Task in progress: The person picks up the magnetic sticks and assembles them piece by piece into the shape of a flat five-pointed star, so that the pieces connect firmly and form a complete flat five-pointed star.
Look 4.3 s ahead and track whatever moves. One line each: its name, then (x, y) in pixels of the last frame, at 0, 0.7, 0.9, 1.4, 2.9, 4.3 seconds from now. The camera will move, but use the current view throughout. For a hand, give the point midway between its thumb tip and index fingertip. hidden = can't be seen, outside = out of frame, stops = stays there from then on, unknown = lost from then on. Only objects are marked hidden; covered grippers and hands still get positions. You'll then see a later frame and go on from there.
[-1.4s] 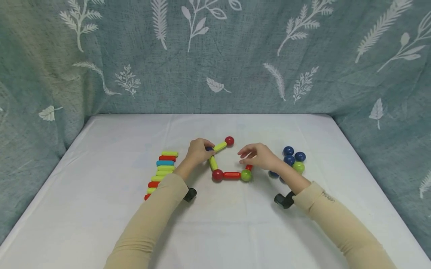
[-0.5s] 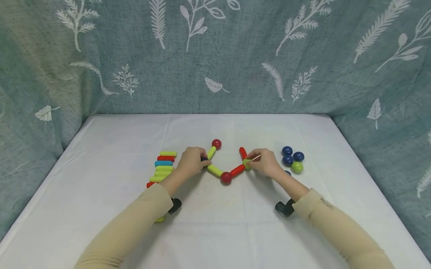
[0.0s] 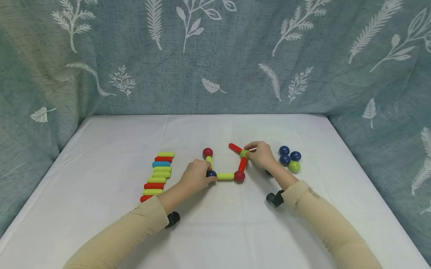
yellow-green magnetic stick: (166, 155) (166, 155) (166, 155) (167, 154) (215, 146) (215, 147)
left hand: (205, 176) (205, 176) (192, 162) (156, 151) (204, 149) (203, 151)
right hand: (235, 152) (233, 151) (233, 151) (233, 151) (234, 150) (283, 147)

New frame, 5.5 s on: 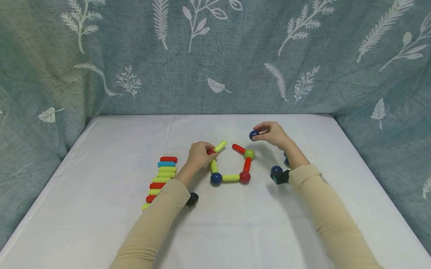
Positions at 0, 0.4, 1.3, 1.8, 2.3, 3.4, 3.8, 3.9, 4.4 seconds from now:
yellow-green magnetic stick: (220, 147) (220, 147) (220, 148) (220, 148) (216, 151) (211, 161) stops
dark blue magnetic ball: (254, 135) (232, 138) (228, 141) (228, 141) (222, 142) (215, 151) stops
red magnetic stick: (168, 159) (168, 159) (168, 159) (168, 159) (168, 159) (168, 159) (168, 159) (170, 159) (187, 144)
left hand: (208, 150) (208, 150) (208, 151) (208, 151) (205, 158) (188, 160) (158, 157) (158, 157) (176, 145)
right hand: (244, 134) (223, 136) (236, 151) (237, 151) (235, 148) (231, 149) stops

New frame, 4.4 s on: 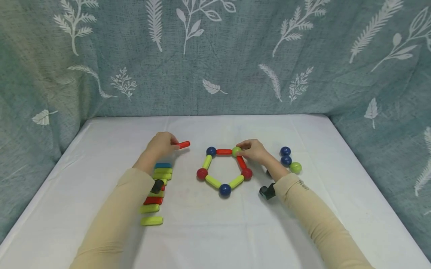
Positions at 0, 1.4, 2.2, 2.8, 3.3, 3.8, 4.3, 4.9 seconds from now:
yellow-green magnetic stick: (207, 162) (207, 162) (206, 177) (214, 184) stops
dark blue magnetic ball: (211, 152) (212, 152) (201, 164) (204, 175) stops
red magnetic stick: (182, 145) (217, 142) (197, 150) (195, 159) (194, 166) stops
light blue magnetic stick: (163, 165) (163, 165) (163, 165) (163, 165) (163, 165) (162, 165) (192, 152) (200, 154)
left hand: (172, 146) (206, 148) (195, 165) (196, 175) (157, 160) (152, 163) (179, 151) (188, 152)
right hand: (227, 150) (234, 156) (235, 158) (230, 151) stops

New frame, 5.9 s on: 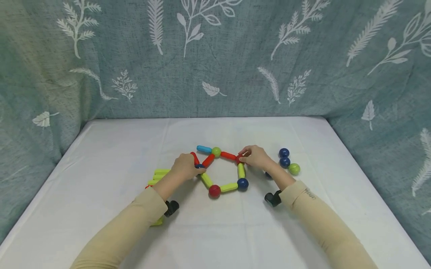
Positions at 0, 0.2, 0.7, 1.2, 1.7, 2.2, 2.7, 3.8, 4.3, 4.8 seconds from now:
magnetic stick and ball assembly: (221, 171) (221, 172) (222, 176) (223, 175) (222, 176) (222, 176) (222, 180) stops
yellow-green magnetic stick: (206, 180) (203, 177) (203, 173) (204, 171) (203, 172) (204, 172) (204, 176) stops
dark blue magnetic ball: (199, 168) (201, 165) (207, 161) (209, 159) (208, 160) (208, 160) (209, 163) stops
red magnetic stick: (195, 158) (198, 154) (210, 150) (214, 150) (213, 150) (214, 150) (215, 153) stops
light blue magnetic stick: (204, 149) (210, 148) (225, 149) (228, 149) (227, 150) (227, 150) (229, 153) (229, 158) (230, 157) (226, 155)
dark blue magnetic ball: (284, 153) (284, 153) (284, 153) (284, 153) (284, 153) (283, 153) (268, 142) (223, 147) (223, 148) (220, 147)
left hand: (193, 170) (193, 166) (199, 159) (202, 158) (202, 158) (202, 158) (203, 162) stops
right hand: (230, 156) (233, 163) (235, 176) (241, 165) (270, 143) (271, 150) (256, 141) (214, 145) (217, 143) (233, 168)

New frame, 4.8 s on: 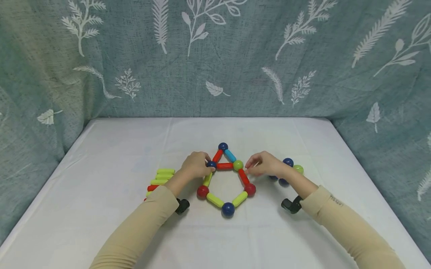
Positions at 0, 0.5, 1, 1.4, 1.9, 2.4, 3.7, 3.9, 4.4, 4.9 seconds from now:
magnetic stick and ball assembly: (226, 181) (222, 176) (223, 175) stops
yellow-green magnetic stick: (207, 179) (206, 182) (217, 189) stops
dark blue magnetic ball: (211, 166) (204, 169) (206, 179) stops
red magnetic stick: (218, 156) (204, 158) (201, 167) (199, 173) (196, 170) (196, 170) hidden hidden (196, 170) (196, 170)
light blue magnetic stick: (230, 155) (215, 153) (203, 159) (201, 159) (201, 159) (201, 159) hidden hidden (201, 159) (201, 159)
dark blue magnetic ball: (223, 147) (204, 148) (189, 161) stops
yellow-green magnetic stick: (166, 171) (166, 171) (166, 171) (166, 171) (166, 171) (168, 156) (220, 146) stops
left hand: (204, 165) (196, 170) (198, 180) (192, 176) (159, 169) (161, 156) (210, 148) (210, 148) (194, 148) (182, 159)
right hand: (236, 169) (236, 171) (232, 156) stops

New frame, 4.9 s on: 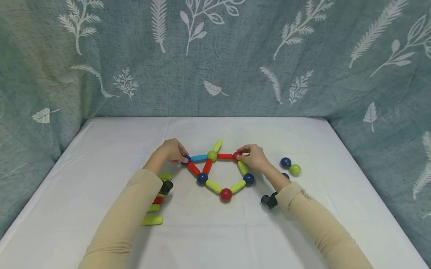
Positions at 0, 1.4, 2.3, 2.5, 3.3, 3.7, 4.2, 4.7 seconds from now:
yellow-green magnetic stick: (213, 187) (228, 188) (239, 184) stops
dark blue magnetic ball: (203, 179) (213, 188) (228, 191) stops
red magnetic stick: (194, 169) (199, 186) (213, 197) stops
light blue magnetic stick: (199, 158) (196, 173) (202, 187) stops
dark blue magnetic ball: (187, 159) (185, 182) (200, 201) stops
yellow-green magnetic stick: (218, 146) (202, 152) (196, 165) stops
yellow-green magnetic stick: (165, 176) (165, 176) (165, 176) (165, 176) (163, 176) (166, 170) (195, 152) (204, 154)
left hand: (180, 158) (179, 180) (194, 201) (187, 197) (152, 176) (154, 168) (181, 150) (191, 152)
right hand: (228, 154) (238, 160) (232, 151) stops

